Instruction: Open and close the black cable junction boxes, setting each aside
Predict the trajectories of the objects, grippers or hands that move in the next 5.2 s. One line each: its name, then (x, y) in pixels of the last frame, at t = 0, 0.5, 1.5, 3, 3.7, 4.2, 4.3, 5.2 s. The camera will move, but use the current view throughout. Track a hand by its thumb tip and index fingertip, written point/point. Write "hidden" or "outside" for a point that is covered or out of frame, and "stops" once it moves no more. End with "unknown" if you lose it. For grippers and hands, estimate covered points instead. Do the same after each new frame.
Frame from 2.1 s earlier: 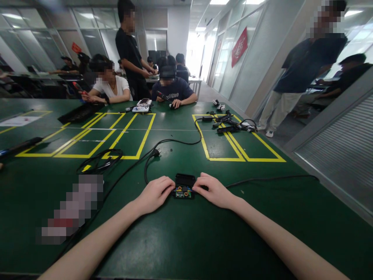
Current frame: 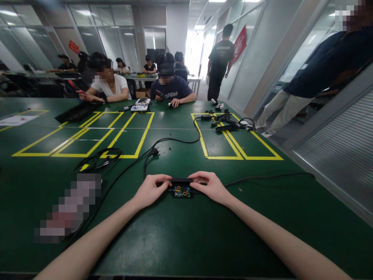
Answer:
black junction box with circuit board and power cable: (182, 192) (183, 194) (184, 193) (183, 193) (183, 193) (184, 193) (184, 193) (263, 138)
black junction box lid: (182, 181) (182, 187) (184, 189) (183, 190) (183, 190) (184, 190) (183, 190) (263, 136)
left hand: (169, 182)/(174, 181) (177, 198)/(174, 185) (174, 198)/(176, 190) (181, 197)/(181, 189) (181, 197)/(182, 188) (182, 198)/(181, 189) (182, 197)/(181, 189) (181, 199)/(184, 195)
right hand: (188, 185)/(187, 181) (191, 196)/(190, 188) (190, 202)/(185, 189) (185, 199)/(181, 188) (185, 199)/(180, 187) (185, 198)/(180, 188) (185, 198)/(180, 187) (269, 138)/(263, 142)

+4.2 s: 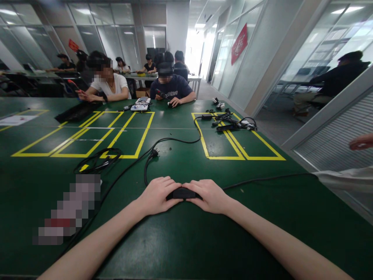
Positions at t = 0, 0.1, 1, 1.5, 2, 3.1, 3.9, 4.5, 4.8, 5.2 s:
black junction box with circuit board and power cable: (184, 194) (184, 194) (265, 138) (257, 156) (256, 156) (241, 157) (188, 196) (185, 194) (184, 193) (184, 190)
black junction box lid: (184, 191) (184, 191) (263, 136) (257, 154) (260, 153) hidden (182, 180) stops
left hand: (183, 199)/(182, 190) (183, 198)/(182, 190) (181, 200)/(185, 196) (180, 199)/(183, 197) (180, 199)/(183, 197) (180, 199)/(183, 197) (183, 207)/(185, 183) (179, 195)/(181, 188) (176, 192)/(182, 188) (175, 189)/(182, 187)
right hand: (186, 199)/(180, 188) (186, 199)/(180, 188) (272, 138)/(265, 142) (252, 157)/(256, 153) (267, 151)/(264, 151) (238, 159)/(239, 157) (190, 200)/(186, 192) (191, 201)/(182, 185) (191, 197)/(184, 189) (188, 192)/(185, 182)

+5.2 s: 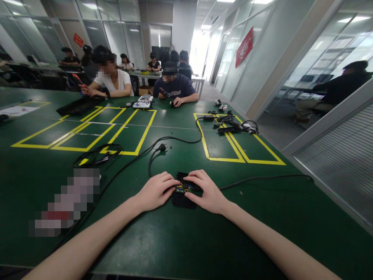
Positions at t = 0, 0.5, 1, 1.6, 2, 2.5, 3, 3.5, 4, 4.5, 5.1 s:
black junction box with circuit board and power cable: (183, 189) (184, 187) (185, 200) (185, 196) (187, 194) (186, 192) stops
left hand: (174, 187)/(181, 186) (174, 184)/(180, 181) (172, 198)/(177, 199) (172, 193)/(176, 195) (176, 192)/(179, 192) (176, 189)/(178, 192) (178, 195)/(182, 180) (177, 197)/(184, 173) stops
right hand: (187, 191)/(184, 182) (197, 188)/(197, 188) (198, 200)/(200, 203) (198, 196)/(197, 197) (198, 196)/(199, 196) (196, 193)/(198, 197) (194, 180)/(194, 174) (193, 181)/(191, 175) (193, 181)/(189, 177) (194, 181)/(190, 177) (195, 185)/(192, 180)

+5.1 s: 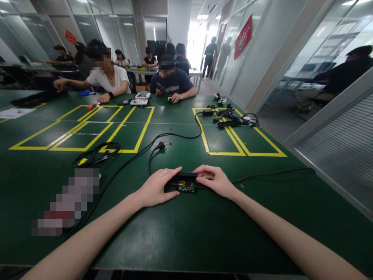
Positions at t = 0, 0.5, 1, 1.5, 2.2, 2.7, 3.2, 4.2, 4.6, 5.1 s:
black junction box with circuit board and power cable: (186, 187) (187, 188) (187, 188) (186, 188) (186, 187) (187, 185) (185, 184) (185, 184) (254, 135) (256, 148)
black junction box lid: (187, 177) (187, 180) (187, 185) (186, 185) (186, 184) (187, 183) (185, 181) (185, 181) (254, 132) (256, 146)
left hand: (177, 192)/(183, 167) (177, 193)/(183, 174) (178, 192)/(184, 183) (177, 192)/(183, 183) (179, 192)/(182, 186) (182, 189)/(185, 179) (184, 185)/(181, 185) (183, 186)/(183, 180) (179, 189)/(186, 183) (179, 189)/(184, 184)
right hand: (195, 180)/(192, 175) (197, 187)/(195, 181) (197, 196)/(196, 187) (195, 194)/(195, 190) (193, 195)/(194, 191) (190, 189)/(189, 185) (189, 189)/(185, 187) (189, 193)/(176, 181) (251, 138)/(256, 125) (250, 151)/(258, 144)

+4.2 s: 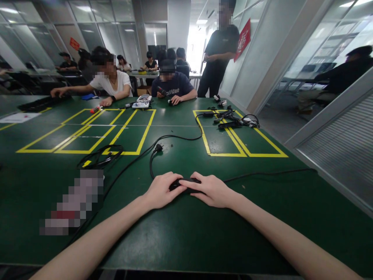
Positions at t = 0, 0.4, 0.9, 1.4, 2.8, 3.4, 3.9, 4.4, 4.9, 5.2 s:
black junction box with circuit board and power cable: (186, 185) (255, 136) (257, 149) (258, 150) (257, 151) (267, 151) (245, 153) (223, 155) (191, 188) (193, 187)
black junction box lid: (186, 182) (255, 134) (257, 147) (258, 148) hidden hidden hidden hidden (185, 178) (185, 178)
left hand: (185, 187)/(185, 181) (181, 191)/(188, 184) (180, 190)/(186, 185) (180, 190)/(187, 186) (181, 191)/(187, 185) (181, 191)/(187, 185) (180, 191)/(186, 185) (180, 191)/(187, 184) (184, 196)/(186, 186) (184, 194)/(186, 183)
right hand: (191, 195)/(178, 183) (251, 140)/(256, 126) (251, 152)/(258, 145) (255, 152)/(261, 146) (253, 153)/(257, 150) (263, 149)/(267, 148) unknown

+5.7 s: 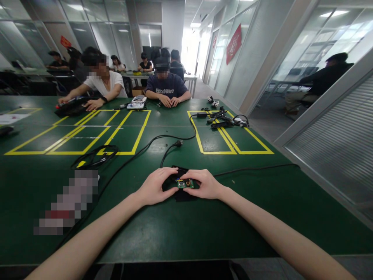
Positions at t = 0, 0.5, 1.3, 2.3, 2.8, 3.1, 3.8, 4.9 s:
left hand: (176, 188)/(179, 174) (174, 183)/(176, 182) (173, 179)/(175, 180) (169, 187)/(172, 188) (171, 182)/(174, 183) (171, 180)/(173, 184) (172, 183)/(176, 171) (172, 187)/(178, 167)
right hand: (184, 189)/(179, 181) (184, 190)/(177, 178) (181, 185)/(180, 173) (192, 186)/(192, 187) (193, 186)/(192, 182) (192, 184)/(190, 182) (193, 170)/(191, 168) (189, 175)/(187, 167)

